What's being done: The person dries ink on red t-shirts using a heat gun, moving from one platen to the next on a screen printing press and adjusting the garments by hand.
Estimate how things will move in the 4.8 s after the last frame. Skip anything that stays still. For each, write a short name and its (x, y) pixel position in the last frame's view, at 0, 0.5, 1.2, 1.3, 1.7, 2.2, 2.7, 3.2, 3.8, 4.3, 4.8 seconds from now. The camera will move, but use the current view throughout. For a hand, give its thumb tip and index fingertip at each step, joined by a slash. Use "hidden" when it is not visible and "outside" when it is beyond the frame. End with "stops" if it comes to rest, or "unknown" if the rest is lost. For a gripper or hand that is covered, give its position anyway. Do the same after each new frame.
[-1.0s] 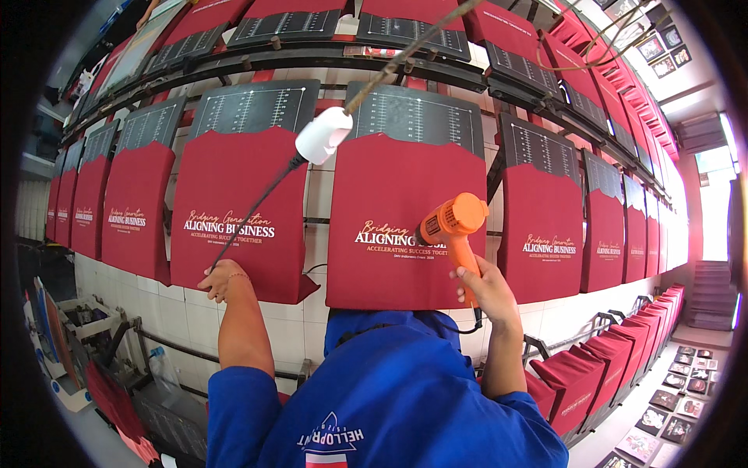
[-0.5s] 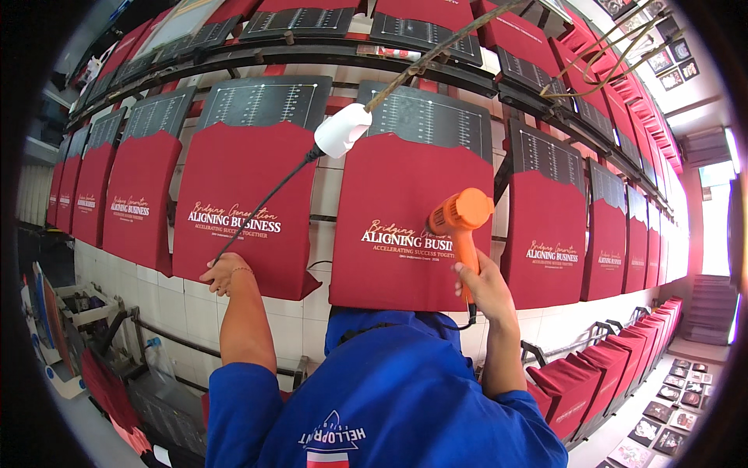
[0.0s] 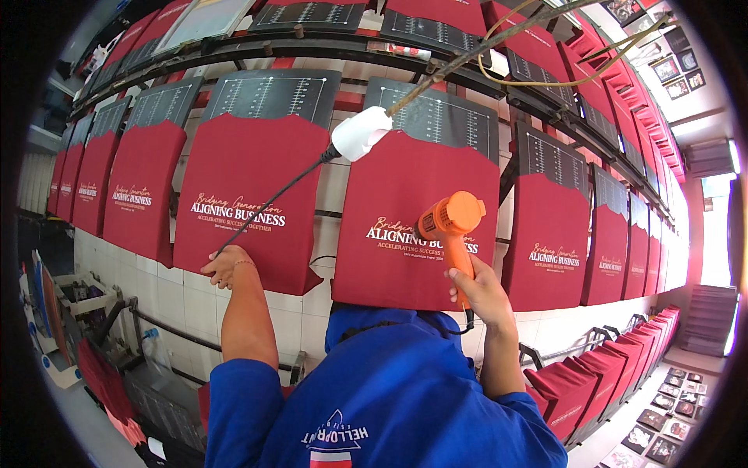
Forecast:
orange heat gun: (452, 226) (441, 219) (432, 214) (426, 215) (420, 212) (405, 214) (407, 205) (409, 237) (413, 239) (428, 242) (450, 247)
black power cord with white socket: (294, 181) (293, 185) (294, 182) (294, 183) (296, 185) (296, 186) (300, 183) (311, 182) stops
right hand: (452, 271)/(447, 264) (443, 263)/(439, 257) (434, 259)/(431, 255) (433, 259)/(430, 254) (423, 259)/(421, 253) (408, 263)/(406, 254) (410, 249)/(409, 245) (414, 282)/(413, 276) (414, 284)/(413, 277) (428, 284)/(427, 281) (444, 288)/(442, 282)

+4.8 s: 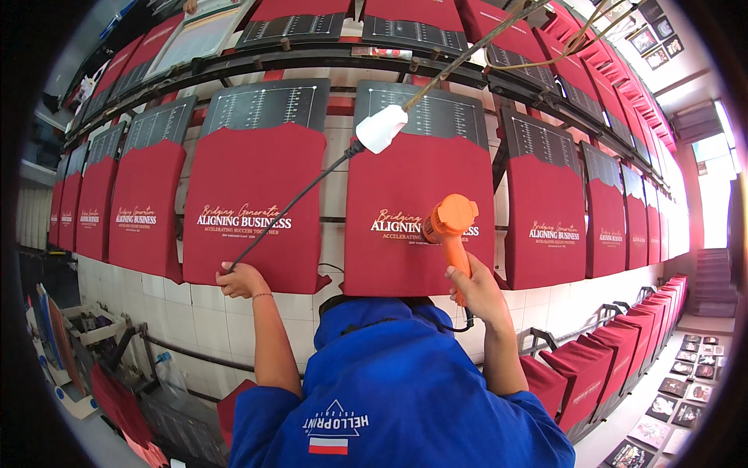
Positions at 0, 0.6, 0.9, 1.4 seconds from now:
orange heat gun: (451, 228) (470, 230) (477, 230) (488, 233)
right hand: (450, 268)/(448, 263) (468, 266)/(466, 263) (474, 267)/(471, 262) (485, 267)/(481, 263)

